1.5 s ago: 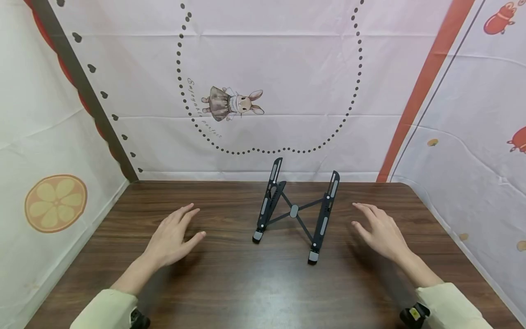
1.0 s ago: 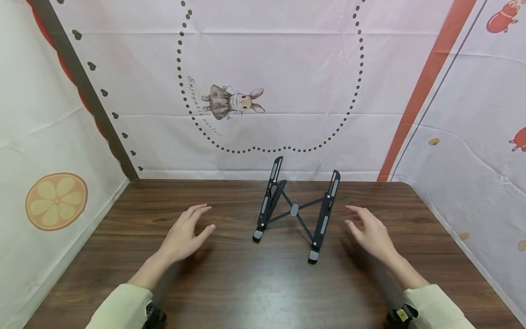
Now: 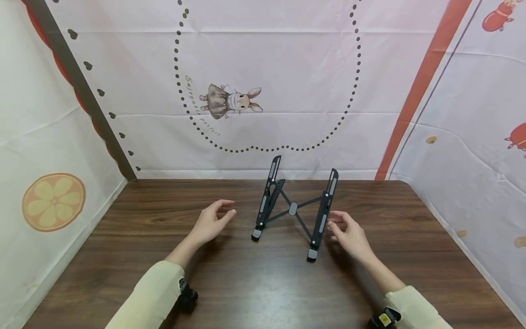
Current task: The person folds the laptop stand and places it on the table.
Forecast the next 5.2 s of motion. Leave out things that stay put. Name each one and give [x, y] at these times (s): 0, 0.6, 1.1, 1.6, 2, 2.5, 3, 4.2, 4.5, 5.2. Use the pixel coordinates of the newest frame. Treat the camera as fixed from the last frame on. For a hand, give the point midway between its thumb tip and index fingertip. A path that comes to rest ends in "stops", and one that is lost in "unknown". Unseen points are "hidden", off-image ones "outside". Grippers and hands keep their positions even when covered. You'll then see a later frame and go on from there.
black folding laptop stand: [293, 208] [293, 208] [293, 209] [293, 209] [292, 209] [286, 210] [279, 210] [267, 206] stops
left hand: [231, 207] [249, 207] [258, 205] [260, 205] [258, 207] [252, 211] [243, 215] [232, 214] stops
right hand: [328, 219] [324, 220] [321, 222] [321, 223] [319, 223] [314, 224] [307, 221] [295, 214] stops

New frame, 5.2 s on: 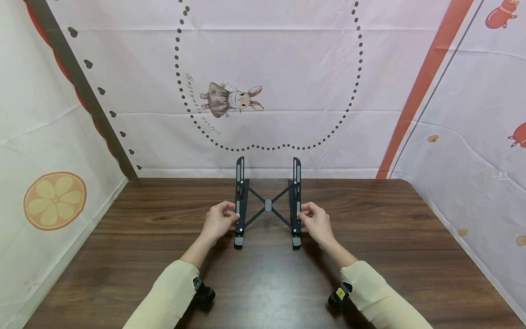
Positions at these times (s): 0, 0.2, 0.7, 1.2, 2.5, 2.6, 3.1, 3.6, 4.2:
left hand: [234, 213] [234, 213] [236, 213] [237, 213] [248, 214] [249, 214] [251, 214] [252, 214] [257, 215]
right hand: [295, 212] [295, 212] [295, 212] [293, 212] [287, 212] [286, 213] [283, 213] [282, 213] [278, 213]

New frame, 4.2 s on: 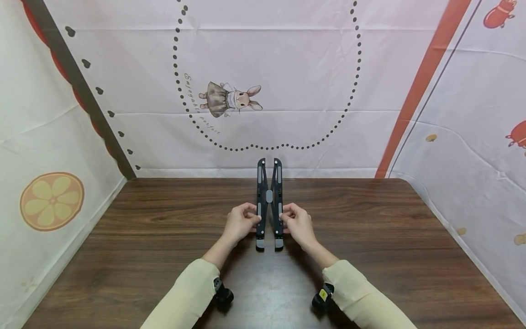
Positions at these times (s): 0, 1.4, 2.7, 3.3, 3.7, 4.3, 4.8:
left hand: [256, 215] [261, 216] [262, 216] [263, 226] [266, 237] [269, 241] [266, 242]

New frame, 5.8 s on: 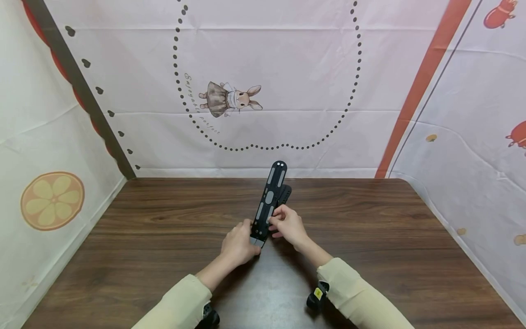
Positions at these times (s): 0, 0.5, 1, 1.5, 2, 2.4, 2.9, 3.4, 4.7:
left hand: [253, 237] [247, 236] [246, 235] [245, 235] [246, 234] [244, 234] [243, 231] [241, 234] [233, 229]
right hand: [267, 218] [269, 217] [282, 203] [290, 186] [291, 173] [289, 174] [291, 176] [290, 175] [293, 179]

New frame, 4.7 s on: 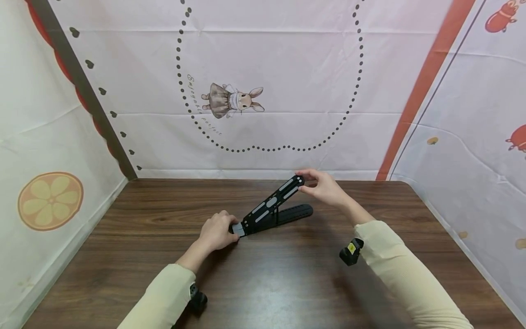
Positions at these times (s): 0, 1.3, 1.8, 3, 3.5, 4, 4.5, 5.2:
left hand: [235, 230] [229, 217] [228, 212] [241, 212] [242, 209] [243, 204] stops
right hand: [294, 181] [293, 185] [291, 185] [291, 184] [291, 184] [291, 184] [293, 186] [299, 207]

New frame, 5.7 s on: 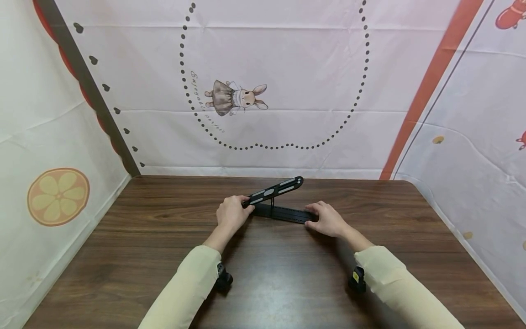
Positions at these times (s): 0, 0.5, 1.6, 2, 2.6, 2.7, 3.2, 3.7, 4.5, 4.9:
left hand: [249, 202] [249, 202] [253, 200] [254, 199] [258, 198] [258, 198] [257, 199] [259, 199] [264, 196] [264, 196]
right hand: [303, 216] [304, 218] [304, 233] [302, 241] [296, 253] [295, 254] [298, 250] [295, 249] [285, 253] [282, 253]

